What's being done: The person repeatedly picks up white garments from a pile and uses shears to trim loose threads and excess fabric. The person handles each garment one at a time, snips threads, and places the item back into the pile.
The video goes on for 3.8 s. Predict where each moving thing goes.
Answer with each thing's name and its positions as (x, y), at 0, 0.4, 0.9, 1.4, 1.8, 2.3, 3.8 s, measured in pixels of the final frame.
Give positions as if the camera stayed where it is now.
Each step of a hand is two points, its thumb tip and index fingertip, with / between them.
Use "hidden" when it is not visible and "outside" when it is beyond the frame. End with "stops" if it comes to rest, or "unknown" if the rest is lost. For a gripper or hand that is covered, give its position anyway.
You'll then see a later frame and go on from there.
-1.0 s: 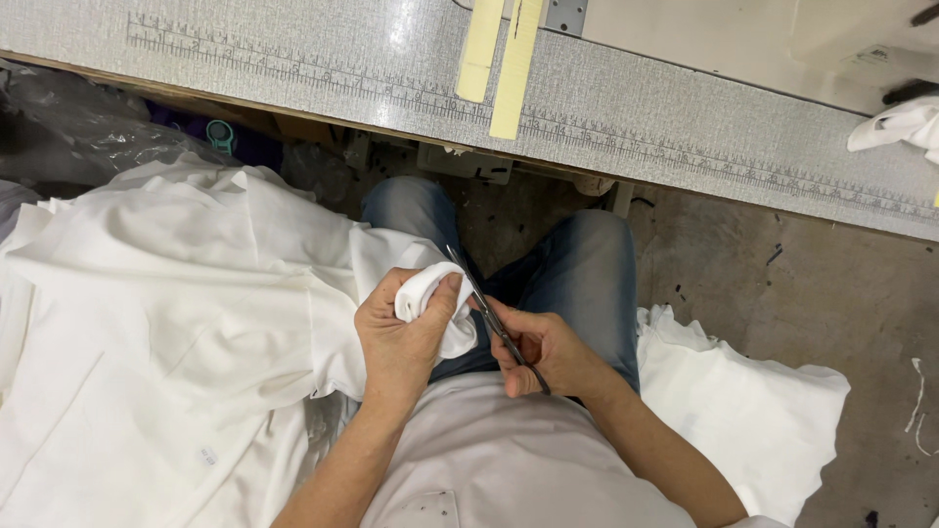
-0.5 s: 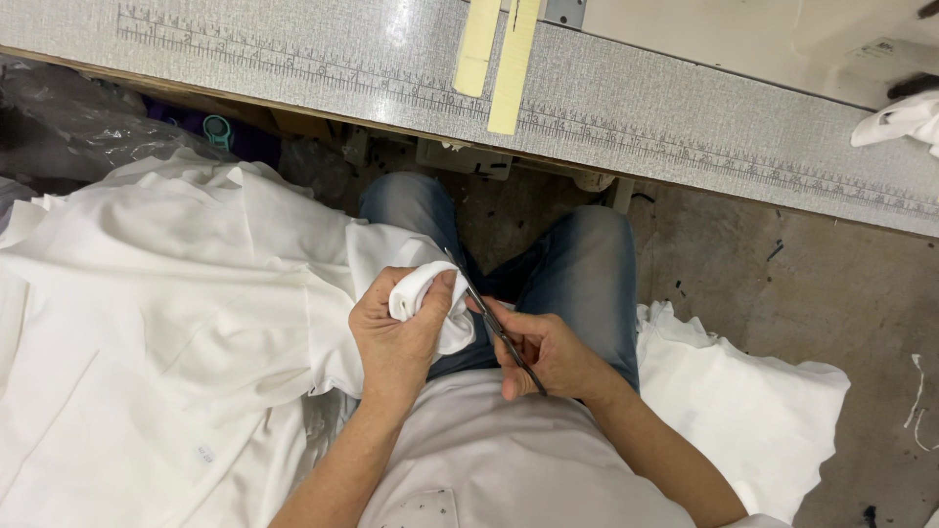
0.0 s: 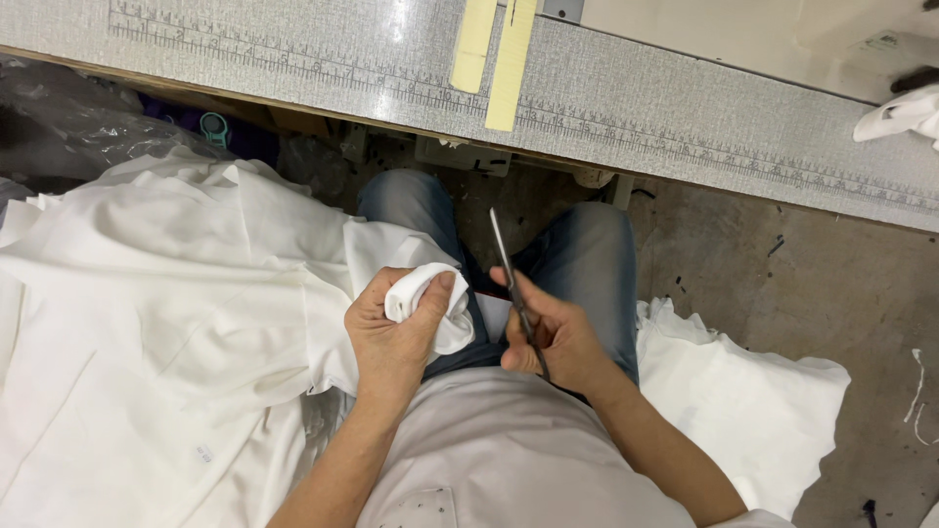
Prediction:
dark metal shears: (518, 301) (499, 261) (809, 198) (611, 270) (483, 240) (471, 245) (458, 272)
white shirt: (213, 305) (210, 311) (231, 317) (131, 211) (176, 345) (207, 359) (201, 382)
left hand: (452, 286)/(437, 297) (476, 303)/(466, 299) (377, 372)/(345, 382) (320, 417)/(275, 447) (220, 404)/(181, 402) (154, 425)/(113, 412) (349, 333)/(356, 323)
right hand: (502, 373)/(506, 278) (469, 326)/(485, 248) (670, 210)/(724, 191) (536, 371)/(559, 294) (449, 279)/(464, 239) (457, 297)/(459, 263) (436, 336)/(429, 289)

